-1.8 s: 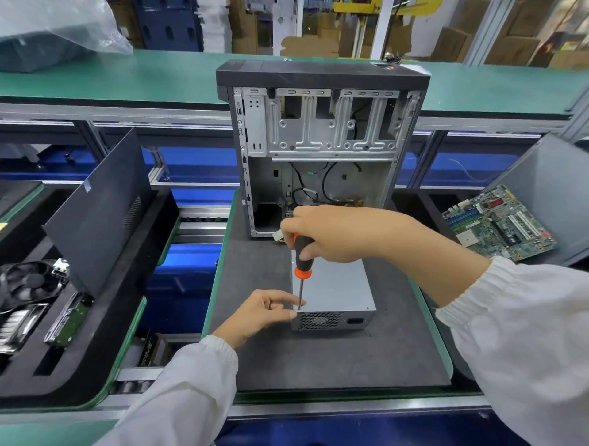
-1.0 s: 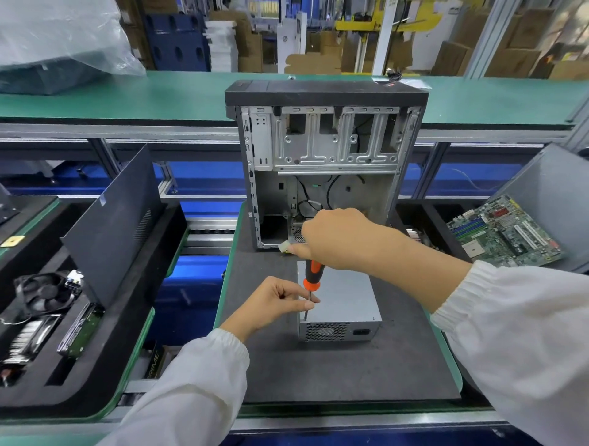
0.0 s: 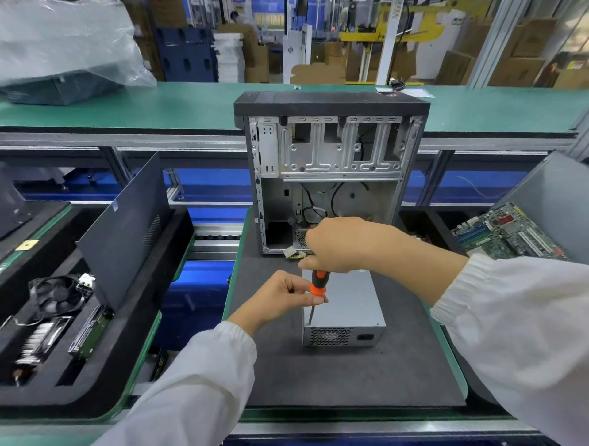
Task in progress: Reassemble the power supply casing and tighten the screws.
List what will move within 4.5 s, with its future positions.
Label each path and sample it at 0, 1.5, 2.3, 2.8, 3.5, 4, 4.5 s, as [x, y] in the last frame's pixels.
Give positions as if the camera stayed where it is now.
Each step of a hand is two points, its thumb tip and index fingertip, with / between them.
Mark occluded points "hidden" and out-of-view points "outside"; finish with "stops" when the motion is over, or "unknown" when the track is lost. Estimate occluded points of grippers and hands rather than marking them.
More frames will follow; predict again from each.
right hand: [297, 261]/[326, 258] [286, 253]/[328, 250] [315, 259]/[308, 252] [288, 249]/[328, 242] [303, 253]/[312, 244] [287, 250]/[328, 244] [282, 266]/[308, 248]

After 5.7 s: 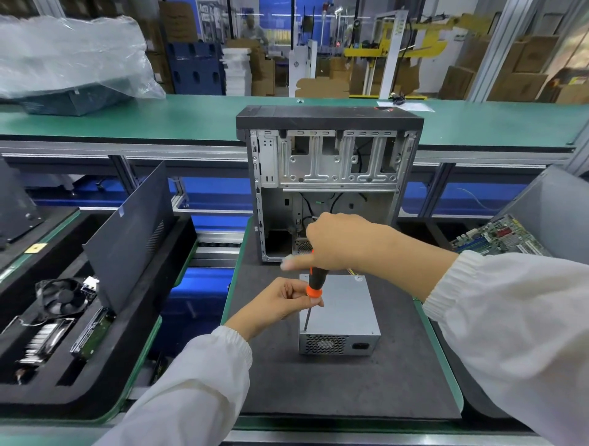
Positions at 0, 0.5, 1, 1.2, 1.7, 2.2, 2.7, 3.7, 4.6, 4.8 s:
orange and black screwdriver: [315, 288] [307, 287] [312, 290] [311, 289] [307, 290] [311, 266] [322, 271] [327, 291] [379, 308] [378, 313]
left hand: [323, 296]/[326, 301] [319, 296]/[323, 293] [322, 298]/[325, 294] [321, 296]/[321, 304] [317, 302]/[320, 300] [309, 327]/[295, 322] [300, 316]/[298, 321] [258, 349]/[277, 340] [315, 330]/[300, 295] [317, 335]/[300, 295]
right hand: [283, 264]/[325, 250] [287, 276]/[308, 247] [282, 278]/[310, 250] [297, 259]/[318, 255] [298, 271]/[309, 260] [311, 238]/[321, 234] [317, 246]/[330, 238] [335, 307]/[333, 307] [364, 332]/[377, 326] [364, 337]/[375, 327]

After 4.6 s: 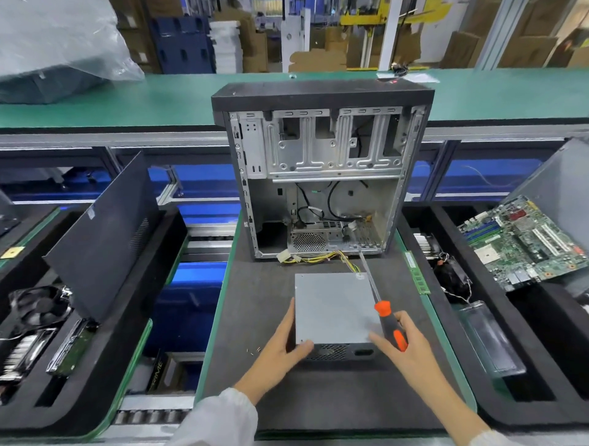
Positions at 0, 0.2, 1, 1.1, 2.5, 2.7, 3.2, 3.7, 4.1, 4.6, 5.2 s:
orange and black screwdriver: [384, 311] [382, 317] [387, 268] [382, 265] [321, 237] [321, 234] [318, 235] [305, 230] [311, 226] [306, 231] [306, 229]
left hand: [313, 338]/[296, 298] [316, 343]/[296, 298] [321, 295]/[312, 288] [330, 318]/[318, 286] [331, 334]/[312, 278] [331, 335]/[313, 277] [330, 332]/[312, 277] [301, 268]/[314, 260] [309, 263]/[321, 266] stops
right hand: [368, 338]/[382, 331] [367, 345]/[379, 332] [374, 293]/[391, 280] [371, 287]/[390, 281] [312, 204]/[334, 225] [313, 201]/[338, 221] [304, 203]/[331, 219] [288, 217]/[309, 214] [278, 199]/[335, 183] [301, 216]/[276, 201] [301, 209]/[287, 201]

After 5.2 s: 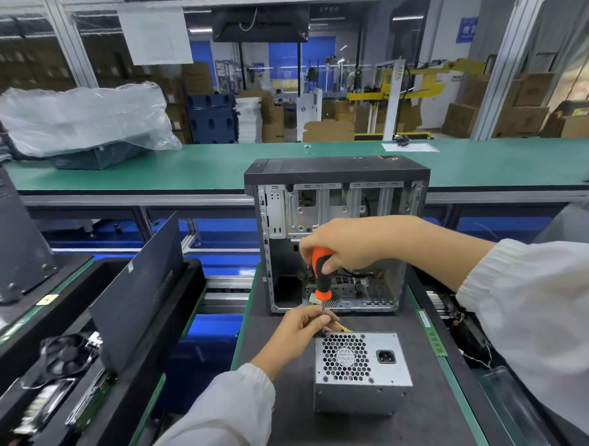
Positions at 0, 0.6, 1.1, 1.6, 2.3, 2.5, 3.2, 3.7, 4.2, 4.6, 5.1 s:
left hand: [325, 317]/[338, 320] [326, 315]/[339, 319] [327, 315]/[337, 328] [329, 313]/[336, 328] [329, 311]/[339, 327] [330, 313]/[338, 330] [329, 312]/[337, 326] [329, 309]/[341, 319] [328, 312]/[340, 319] [330, 320]/[338, 321] [324, 333]/[327, 329]
right hand: [319, 270]/[307, 262] [307, 263]/[314, 255] [291, 254]/[331, 246] [295, 268]/[339, 254] [301, 255]/[330, 249] [330, 267]/[311, 264] [320, 281]/[300, 260] [332, 267]/[311, 258] [325, 270]/[307, 260] [309, 258]/[334, 255] [336, 264]/[316, 262]

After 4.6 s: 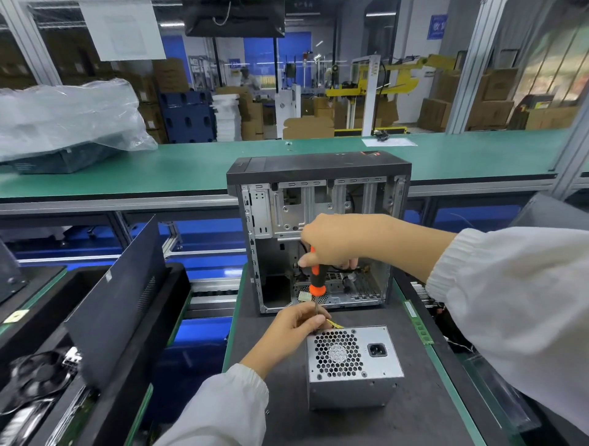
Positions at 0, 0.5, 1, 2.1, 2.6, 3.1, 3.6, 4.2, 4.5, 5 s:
orange and black screwdriver: [318, 285] [317, 282] [347, 273] [368, 282] [366, 288] [364, 288] stops
left hand: [321, 318]/[329, 318] [316, 331]/[318, 327] [299, 309]/[311, 313] [343, 325]/[361, 321] [353, 316]/[365, 317] [359, 307]/[372, 308] [355, 306]/[368, 315] [356, 305]/[370, 310] [357, 307]/[364, 322] [358, 308]/[362, 323]
right hand: [298, 258]/[323, 252] [325, 262]/[305, 261] [339, 248]/[337, 244] [362, 255]/[361, 252] [338, 252]/[375, 253] [360, 272]/[348, 267] [343, 262]/[359, 251] [354, 262]/[354, 256] [330, 269]/[364, 250] [350, 273]/[342, 259]

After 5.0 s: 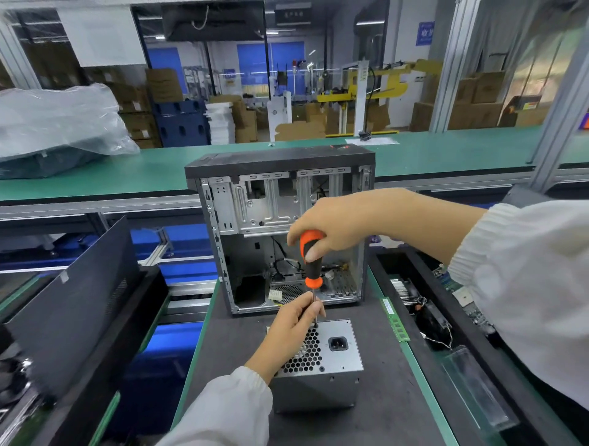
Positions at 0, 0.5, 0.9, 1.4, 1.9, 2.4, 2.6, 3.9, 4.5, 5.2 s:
orange and black screwdriver: [313, 276] [311, 277] [317, 276] [317, 277] [318, 276] [316, 275] [316, 276] [325, 252] [321, 311] [337, 326]
left hand: [319, 301]/[322, 317] [317, 301]/[324, 316] [319, 302]/[327, 316] [321, 303]/[327, 318] [321, 302]/[327, 318] [319, 302]/[327, 316] [320, 302]/[328, 316] [277, 295]/[281, 307] [295, 331]/[308, 343] [324, 345]/[323, 348]
right hand: [299, 261]/[296, 249] [316, 256]/[294, 258] [304, 252]/[308, 246] [301, 251]/[313, 244] [293, 243]/[319, 237] [296, 245]/[319, 237] [311, 263]/[297, 242] [319, 222]/[324, 213] [305, 274]/[325, 273] [323, 291]/[342, 284]

